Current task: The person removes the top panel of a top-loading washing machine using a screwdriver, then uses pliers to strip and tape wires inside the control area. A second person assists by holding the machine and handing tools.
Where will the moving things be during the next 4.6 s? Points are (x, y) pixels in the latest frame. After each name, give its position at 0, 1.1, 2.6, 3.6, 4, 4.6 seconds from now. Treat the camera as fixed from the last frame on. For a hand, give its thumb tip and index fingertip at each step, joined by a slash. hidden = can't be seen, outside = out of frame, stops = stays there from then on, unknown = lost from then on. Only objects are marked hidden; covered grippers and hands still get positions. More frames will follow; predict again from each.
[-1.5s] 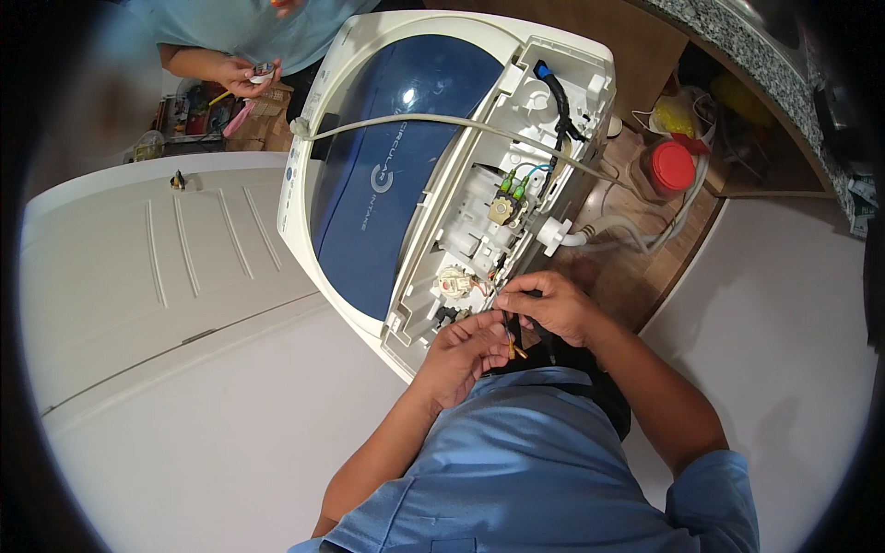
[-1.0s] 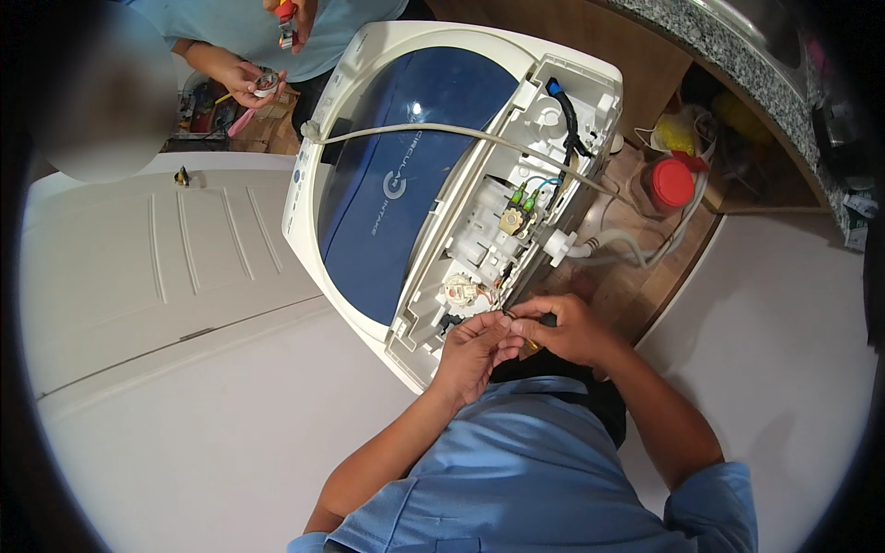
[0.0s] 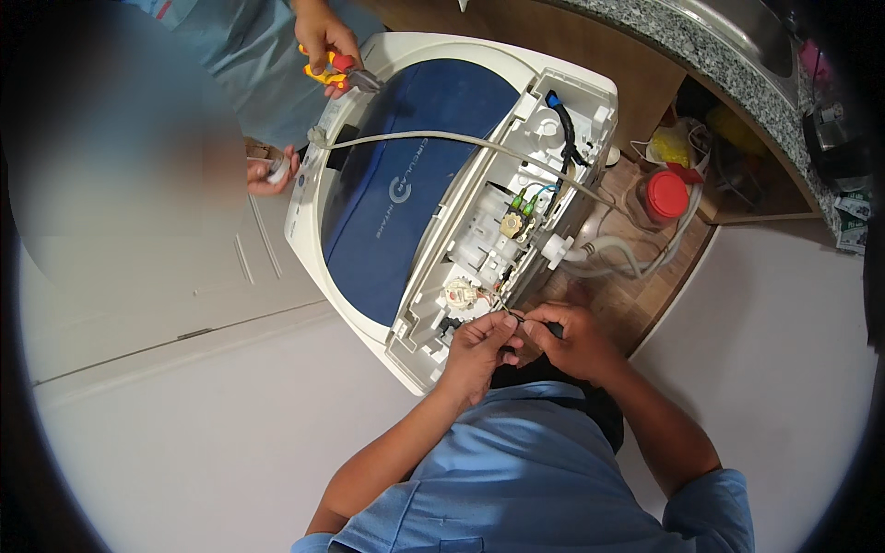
black-handled screwdriver: (549, 329) (549, 336) (590, 315) (462, 267) stops
bundle of thin wires: (509, 315) (511, 318) (480, 303) (500, 299) stops
left hand: (510, 319)/(520, 319) (511, 324)/(511, 316) (477, 317)/(488, 307) (505, 310)/(507, 305) (511, 310)/(512, 301) (487, 299)/(513, 302)
right hand: (529, 326)/(525, 324) (523, 345)/(530, 340) (573, 330)/(576, 283) (552, 346)/(555, 335) (545, 345)/(554, 348) (552, 337)/(569, 339)

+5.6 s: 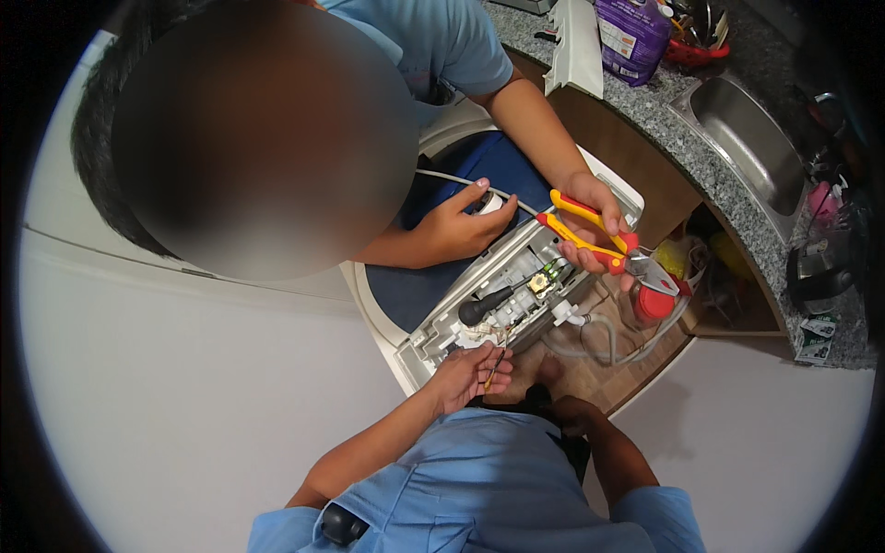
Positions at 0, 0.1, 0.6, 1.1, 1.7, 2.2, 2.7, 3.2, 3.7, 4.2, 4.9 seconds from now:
red lighter: hidden hidden hidden hidden hidden (547, 360) (531, 361) (524, 356) (517, 357) (518, 356) (542, 342)
bundle of thin wires: (498, 359) (497, 359) (507, 349) (508, 362) (509, 345) (517, 355) (513, 352) stops
left hand: (488, 341)/(508, 354) (487, 341)/(507, 355) (509, 348)/(509, 351) (511, 353)/(508, 352) (511, 355)/(507, 348) (512, 357)/(515, 357) (509, 361)/(510, 357) (506, 362)/(510, 357) (506, 363)/(510, 358) (507, 362)/(510, 359) (505, 343)/(507, 344)
right hand: (539, 398)/(545, 408) (529, 399)/(538, 396) (540, 402)/(541, 410) (541, 427)/(542, 426) (539, 413)/(552, 418) (545, 360)/(536, 360) (533, 339)/(524, 363) (528, 342)/(519, 359) (523, 341)/(519, 357) (525, 340)/(520, 357) (524, 332)/(520, 347)

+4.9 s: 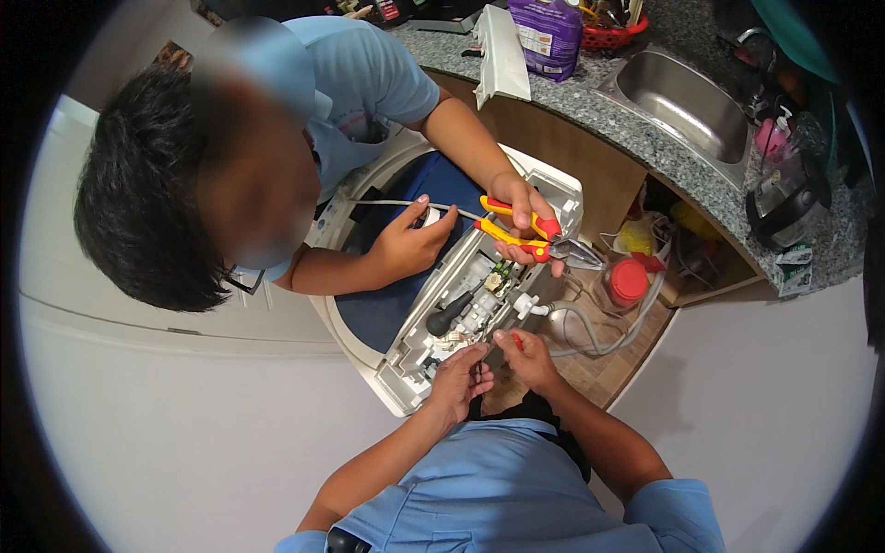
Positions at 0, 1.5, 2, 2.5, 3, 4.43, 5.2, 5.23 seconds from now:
red lighter: (517, 341) (507, 358) (496, 363) (496, 363) (499, 363) (537, 363) (521, 381) (515, 381)
right hand: (497, 335)/(497, 350) (499, 341)/(495, 357) (501, 345)/(491, 361) (499, 348)/(492, 362) (499, 342)/(493, 359) (515, 357)/(523, 360) (517, 360)/(518, 382) (510, 356)/(505, 384)

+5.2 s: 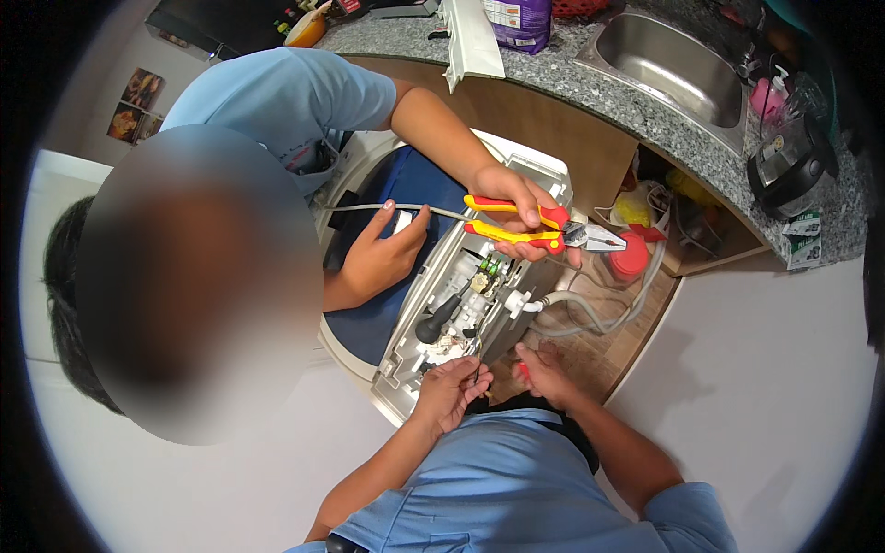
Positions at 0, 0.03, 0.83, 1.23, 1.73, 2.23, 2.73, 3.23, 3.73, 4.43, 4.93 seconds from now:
red lighter: (524, 371) (518, 371) (491, 357) (492, 356) (521, 349) (502, 345) (499, 349) (505, 331) (586, 377) (500, 334) (506, 333)
bundle of thin wires: (478, 362) (480, 361) (483, 355) (483, 355) (474, 349) (466, 344) (470, 345) (464, 346) (463, 342) (477, 352) (477, 351)
left hand: (473, 358)/(479, 358) (473, 358)/(480, 359) (477, 357)/(487, 358) (475, 357)/(487, 358) (472, 353)/(473, 350) (465, 350)/(465, 348) (472, 352)/(470, 348) (466, 353)/(464, 350) (468, 345)/(467, 343) (471, 353)/(476, 354) (474, 350)/(485, 356)
right hand: (519, 350)/(522, 372) (511, 346)/(509, 375) (494, 339)/(489, 363) (493, 340)/(485, 362) (493, 348)/(497, 340) (486, 344)/(475, 331) (487, 350)/(477, 338) (493, 337)/(484, 319) (579, 376)/(582, 360) (473, 333)/(475, 342) (480, 338)/(481, 344)

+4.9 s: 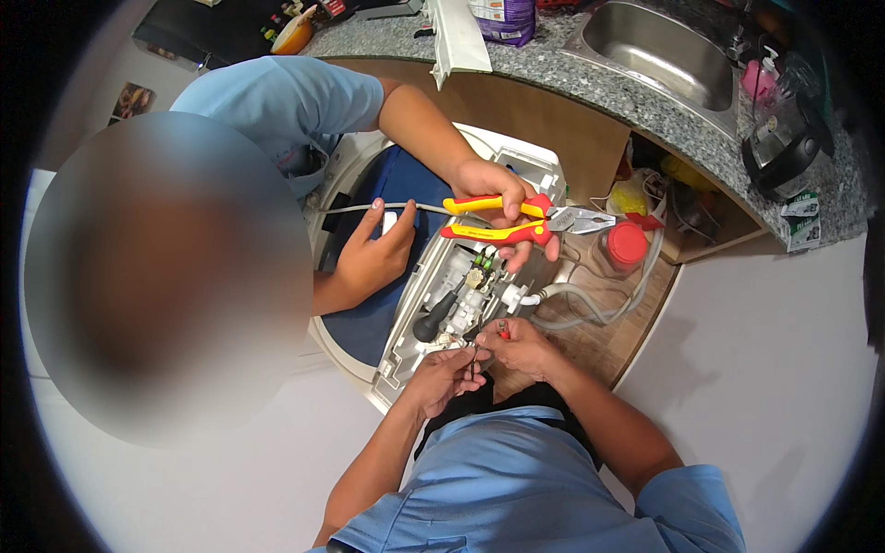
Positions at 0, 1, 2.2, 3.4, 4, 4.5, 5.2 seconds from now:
red lighter: (503, 333) (501, 330) (537, 342) hidden hidden hidden hidden
roll of white tape: (389, 223) (389, 223) (389, 223) (391, 223) (427, 346) (471, 386) (483, 375)
left hand: (471, 352)/(483, 357) (489, 352)/(487, 359) (483, 358)/(481, 356) (400, 243)/(374, 217) (438, 383)/(443, 361) (481, 426)/(476, 400) (500, 416)/(489, 392)
right hand: (477, 340)/(479, 346) (478, 337)/(480, 342) (515, 348)/(526, 348) (571, 400)/(565, 383) (535, 374)/(531, 340) (485, 417)/(480, 373) (505, 415)/(502, 377)

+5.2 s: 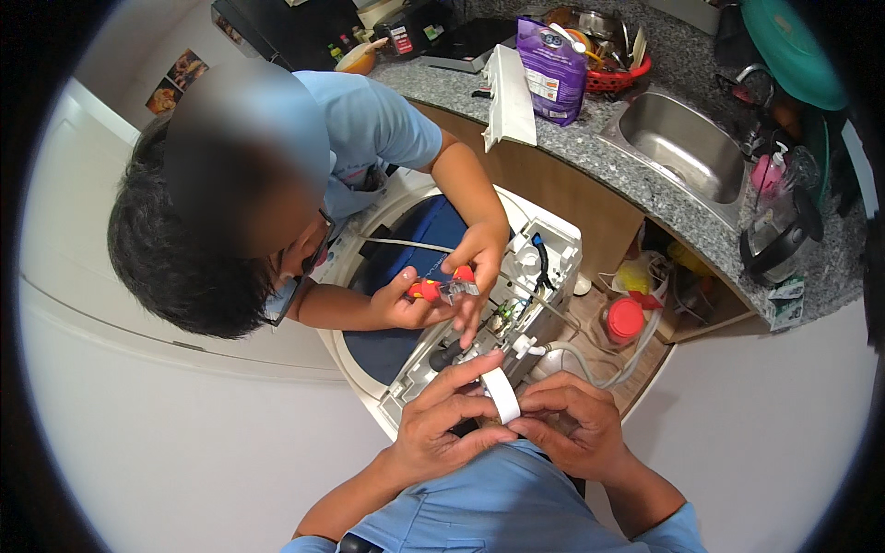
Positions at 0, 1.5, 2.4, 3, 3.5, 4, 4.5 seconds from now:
roll of white tape: (499, 395) (461, 444) (464, 432) (504, 405) (550, 381) (516, 389) (522, 386)
bundle of thin wires: (471, 383) (471, 383) (471, 383) (471, 383) (487, 380) (500, 391) (506, 392)
left hand: (507, 432)/(503, 408) (431, 408)/(467, 435) (441, 396)/(467, 417) (458, 391)/(491, 391) (496, 392)/(484, 378) (505, 394)/(508, 392) (502, 382)/(513, 391)
right hand: (513, 430)/(518, 396) (485, 456)/(466, 420) (493, 443)/(488, 428) (500, 414)/(502, 389) (538, 391)/(535, 371) (511, 394)/(509, 383) (511, 390)/(506, 377)

